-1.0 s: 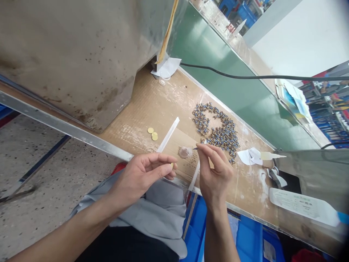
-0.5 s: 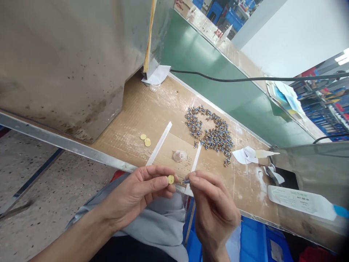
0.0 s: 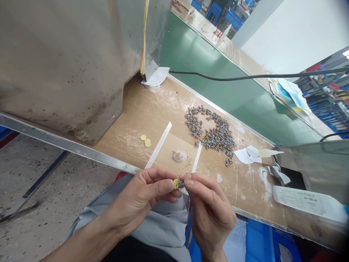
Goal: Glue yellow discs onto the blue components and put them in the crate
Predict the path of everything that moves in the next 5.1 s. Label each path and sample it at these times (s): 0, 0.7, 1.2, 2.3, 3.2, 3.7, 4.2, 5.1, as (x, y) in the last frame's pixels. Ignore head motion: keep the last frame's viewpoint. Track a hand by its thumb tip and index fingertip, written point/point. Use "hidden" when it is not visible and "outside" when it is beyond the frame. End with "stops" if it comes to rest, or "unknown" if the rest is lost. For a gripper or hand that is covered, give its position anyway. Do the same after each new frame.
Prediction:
yellow disc: (176, 183) (175, 184) (176, 183) (179, 186) (179, 199) (180, 200) (181, 199) (185, 197)
small blue and gold component: (182, 184) (180, 186) (179, 185) (182, 188) (184, 200) (185, 201) (186, 201) (197, 202)
left hand: (179, 182)/(178, 179) (177, 181)/(177, 181) (180, 181)/(176, 184) (184, 185)/(178, 189) (187, 203)/(183, 209) (186, 203)/(183, 211) stops
right hand: (190, 187)/(184, 185) (190, 188)/(182, 186) (191, 189)/(182, 186) (193, 192)/(187, 188) (194, 201)/(190, 202) (195, 202)/(192, 205) (196, 204)/(193, 205) (196, 205)/(202, 204)

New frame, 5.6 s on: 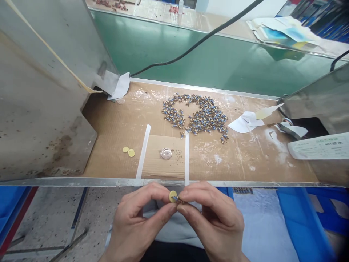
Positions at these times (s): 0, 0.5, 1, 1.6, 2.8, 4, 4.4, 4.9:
yellow disc: (173, 196) (180, 193) (181, 199) (184, 205) (184, 200) (187, 202) (189, 202) (196, 200)
small blue and gold component: (177, 199) (185, 200) (180, 208) (187, 216) (184, 210) (182, 207) (186, 205) (199, 208)
left hand: (174, 202)/(175, 206) (177, 198)/(178, 203) (179, 197)/(177, 211) (178, 207)/(182, 214) (182, 200)/(181, 212) (187, 199)/(184, 212) (188, 199)/(184, 211) (194, 201)/(194, 212)
right hand: (180, 203)/(181, 203) (185, 205)/(189, 202) (188, 196)/(185, 196) (189, 207)/(181, 203) (185, 204)/(178, 196) (190, 201)/(183, 190) (192, 200)/(185, 189) (200, 223)/(202, 198)

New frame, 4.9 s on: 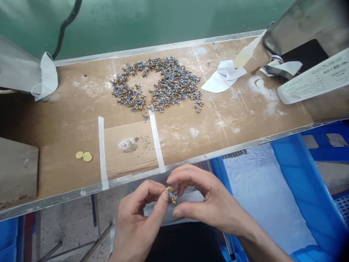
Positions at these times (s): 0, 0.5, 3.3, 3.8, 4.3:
yellow disc: (169, 189) (191, 187) hidden hidden hidden
small blue and gold component: (173, 197) (197, 190) hidden hidden hidden
left hand: (167, 191)/(168, 203) (187, 190)/(193, 193) unknown
right hand: (170, 215)/(169, 189) (199, 194)/(197, 192) (249, 148)/(251, 149) (239, 144)/(234, 140) (190, 113)/(193, 114)

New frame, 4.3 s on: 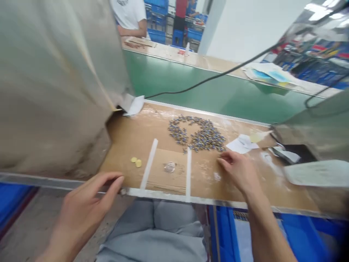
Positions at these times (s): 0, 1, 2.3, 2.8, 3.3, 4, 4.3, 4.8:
yellow disc: (134, 159) (140, 180) (154, 178) stops
small blue and gold component: hidden (209, 164) (170, 166) (165, 167) (165, 167) (169, 162) (169, 162) (166, 162)
right hand: (219, 159)/(219, 160) (211, 167)/(207, 165) (179, 166)/(169, 167) (175, 167)/(165, 168) (176, 168)/(164, 168) (177, 161)/(171, 161) (177, 161)/(171, 160) (174, 161)/(166, 162)

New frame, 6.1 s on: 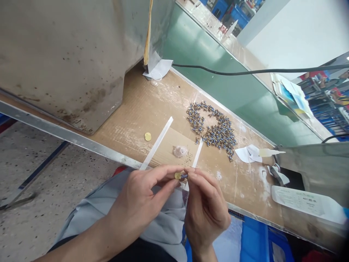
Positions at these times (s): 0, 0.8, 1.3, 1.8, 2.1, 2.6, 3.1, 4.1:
yellow disc: (178, 175) (176, 176) (176, 178) (176, 177) (175, 178) (175, 180) (174, 179) (186, 183)
small blue and gold component: (184, 176) (181, 176) (180, 177) (180, 176) (179, 177) (178, 177) (178, 177) (189, 190)
left hand: (180, 181)/(189, 172) (179, 180)/(189, 169) (178, 179)/(189, 171) (173, 180)/(184, 171) (173, 180)/(185, 170) (173, 180)/(183, 171) (170, 181)/(184, 170) (177, 187)/(189, 190)
right hand: (190, 181)/(188, 177) (188, 182)/(185, 177) (187, 182)/(184, 178) (188, 183)/(184, 179) (189, 184)/(183, 179) (190, 187)/(182, 181) (189, 187)/(181, 181) (191, 208)/(188, 203)

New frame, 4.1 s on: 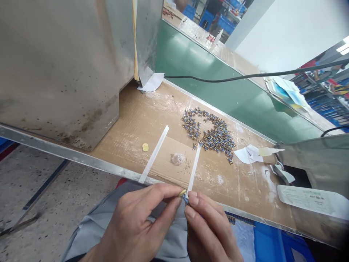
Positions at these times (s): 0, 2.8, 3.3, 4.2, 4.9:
small blue and gold component: (195, 146) (195, 146) (195, 146) (194, 143) (205, 161)
right hand: (190, 217)/(185, 213) (237, 218)/(237, 219) (264, 229)/(258, 233) (198, 145)/(195, 148) (208, 164)/(204, 164)

